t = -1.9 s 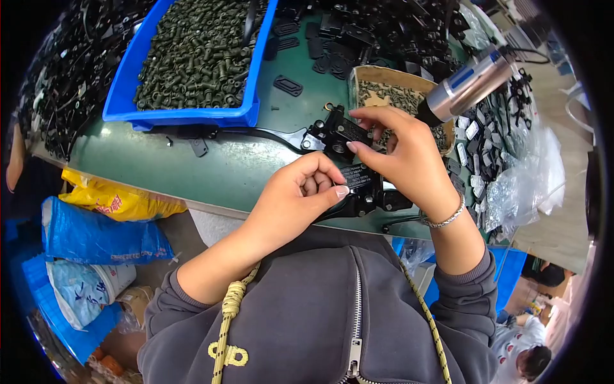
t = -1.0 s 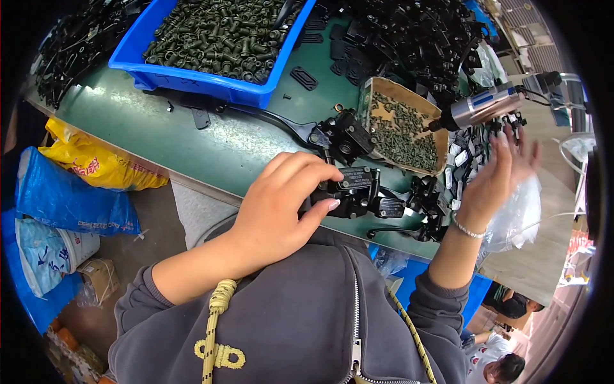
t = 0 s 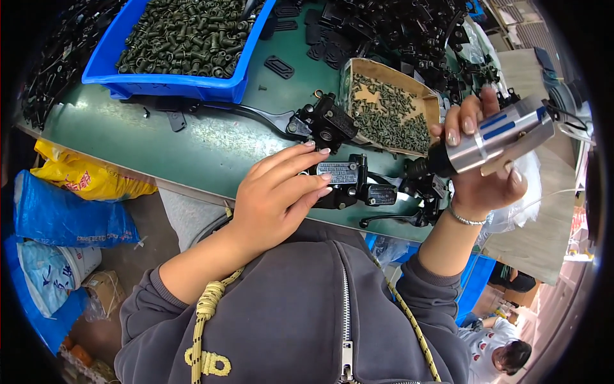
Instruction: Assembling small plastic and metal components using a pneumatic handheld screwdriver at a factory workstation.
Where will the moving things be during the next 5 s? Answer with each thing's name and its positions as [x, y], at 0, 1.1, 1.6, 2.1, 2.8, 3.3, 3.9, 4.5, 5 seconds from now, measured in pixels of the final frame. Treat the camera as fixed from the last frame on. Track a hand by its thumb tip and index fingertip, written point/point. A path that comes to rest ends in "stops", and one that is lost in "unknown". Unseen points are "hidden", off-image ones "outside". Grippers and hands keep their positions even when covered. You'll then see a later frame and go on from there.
silver pneumatic screwdriver: [494, 139] [453, 128] [435, 134] [483, 172] [438, 139] [436, 140] [423, 127] [435, 116] [411, 135]
left hand: [318, 188]/[322, 179] [321, 194]/[325, 186] [323, 196]/[326, 187] stops
right hand: [513, 159]/[485, 103] [469, 149]/[473, 76] [431, 142]/[465, 76] [539, 196]/[538, 97] [535, 196]/[502, 105] [525, 195]/[496, 110] [509, 185]/[476, 115] [525, 157]/[470, 74] [526, 209]/[484, 111]

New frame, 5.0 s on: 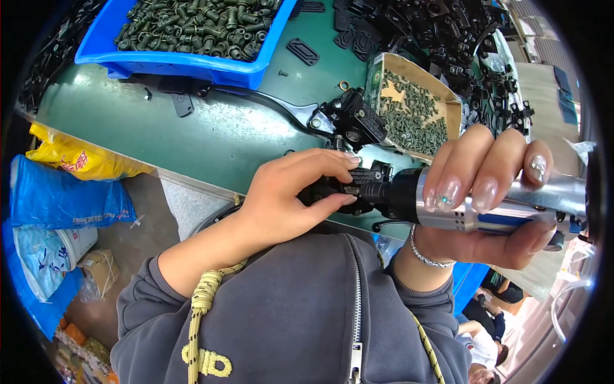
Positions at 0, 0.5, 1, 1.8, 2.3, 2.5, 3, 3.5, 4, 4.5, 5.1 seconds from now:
silver pneumatic screwdriver: [489, 202] [478, 210] [458, 233] [452, 227] [447, 195] [443, 168] [535, 205] [520, 164] [507, 133] [502, 136] [502, 145]
left hand: [343, 198]/[341, 181] [343, 201]/[341, 179] [344, 200]/[346, 176] [344, 198]/[347, 169] [353, 184]/[346, 165] [350, 174]/[341, 158] [355, 177]/[350, 165] [326, 144]/[333, 133] [339, 130]/[352, 114] [338, 135]/[346, 123] [342, 132]/[348, 120]
right hand: [546, 268]/[544, 179] [528, 274]/[524, 185] [511, 300]/[518, 186] [478, 237]/[470, 162] [460, 181]/[455, 142] [470, 150]/[453, 109] [560, 199]/[552, 145] [554, 155]/[541, 119] [534, 127]/[510, 87] [536, 141]/[513, 91] [542, 210]/[536, 121]

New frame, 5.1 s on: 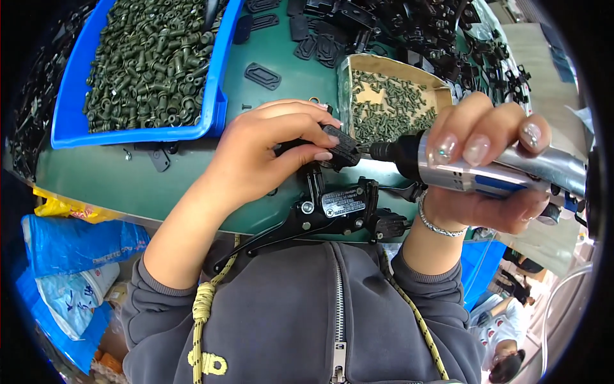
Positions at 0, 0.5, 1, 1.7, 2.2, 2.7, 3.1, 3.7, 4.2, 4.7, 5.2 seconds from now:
silver pneumatic screwdriver: [489, 170] [475, 179] [482, 147] [475, 132] [465, 98] [500, 68] [472, 103] [440, 96] [415, 103] [441, 104] [411, 135]
left hand: [317, 155]/[319, 143] [320, 154]/[319, 144] [321, 157]/[321, 146] [320, 165]/[319, 154] [320, 153]/[320, 140] [321, 153]/[324, 136] [323, 158]/[322, 129] [322, 159]/[316, 134] [320, 158]/[314, 132] [322, 158]/[315, 132] [326, 163]/[320, 132]
right hand: [538, 243]/[536, 142] [543, 221]/[534, 128] [551, 169]/[521, 88] [545, 147]/[493, 79] [543, 116]/[492, 47] unknown

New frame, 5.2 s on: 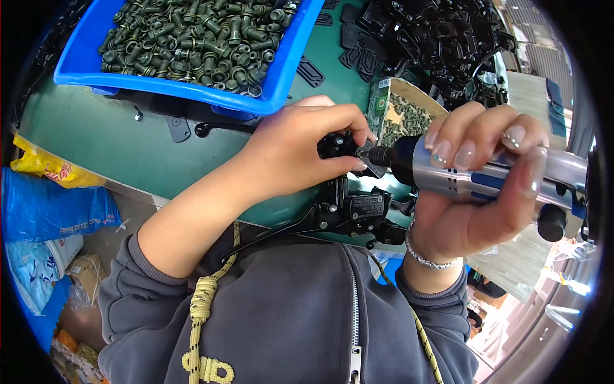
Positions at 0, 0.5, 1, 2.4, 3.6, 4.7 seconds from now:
silver pneumatic screwdriver: [480, 173] [477, 176] [518, 245] [473, 272] [493, 267] [473, 279]
left hand: [352, 168]/[356, 138] [354, 168]/[362, 137] [341, 159]/[355, 144] [369, 233]/[371, 235] [372, 233]/[378, 231] [373, 232]/[395, 220]
right hand: [544, 166]/[511, 128] [524, 160]/[492, 123] [557, 261]/[563, 229] [494, 295]/[501, 264] [512, 303]/[515, 273] [491, 317]/[496, 283]

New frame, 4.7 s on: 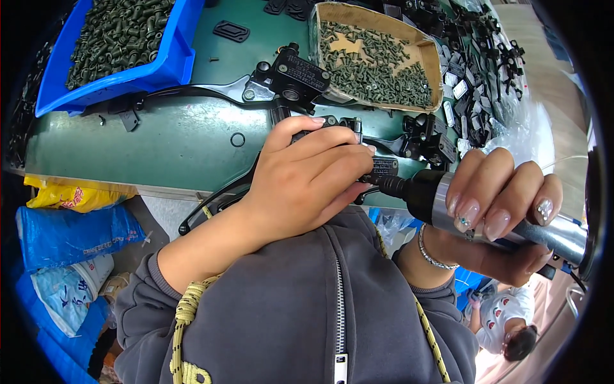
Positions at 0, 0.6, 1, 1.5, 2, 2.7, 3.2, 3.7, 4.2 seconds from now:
silver pneumatic screwdriver: [499, 216] [468, 246] [476, 239] [528, 238] [544, 199] [531, 162] [526, 163] [527, 171] [523, 166]
left hand: [356, 183]/[373, 158] [356, 185]/[362, 171] [358, 182]/[363, 166] [350, 169]/[355, 155] [377, 172]/[394, 155] [422, 151]/[427, 145] [419, 153]/[427, 148] [421, 158]/[427, 152] [418, 159]/[428, 154]
right hand: [540, 284]/[540, 215] [512, 302]/[514, 229] [514, 294]/[515, 225] [547, 227]/[546, 161] [571, 199]/[569, 176] [556, 169]/[549, 135] [556, 176]/[548, 137] [554, 191]/[550, 148] [553, 174]/[542, 147]

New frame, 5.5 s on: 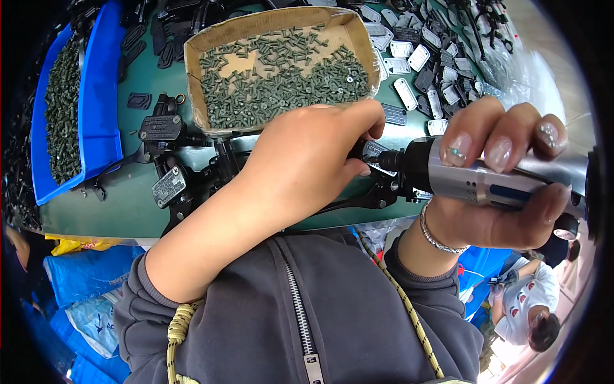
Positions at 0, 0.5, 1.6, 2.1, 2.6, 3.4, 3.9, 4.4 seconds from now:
silver pneumatic screwdriver: [489, 178] [493, 195] [502, 187] [550, 213] [522, 195] [514, 204] [513, 195] [533, 224]
left hand: [360, 166]/[369, 129] [362, 163]/[371, 131] [358, 166]/[368, 144] [383, 189]/[406, 168] [396, 198]/[403, 193] [397, 198]/[400, 194] [402, 200]/[400, 199] [404, 198]/[406, 193]
right hand: [557, 257]/[556, 151] [531, 295]/[538, 225] [549, 219]/[516, 106] unknown

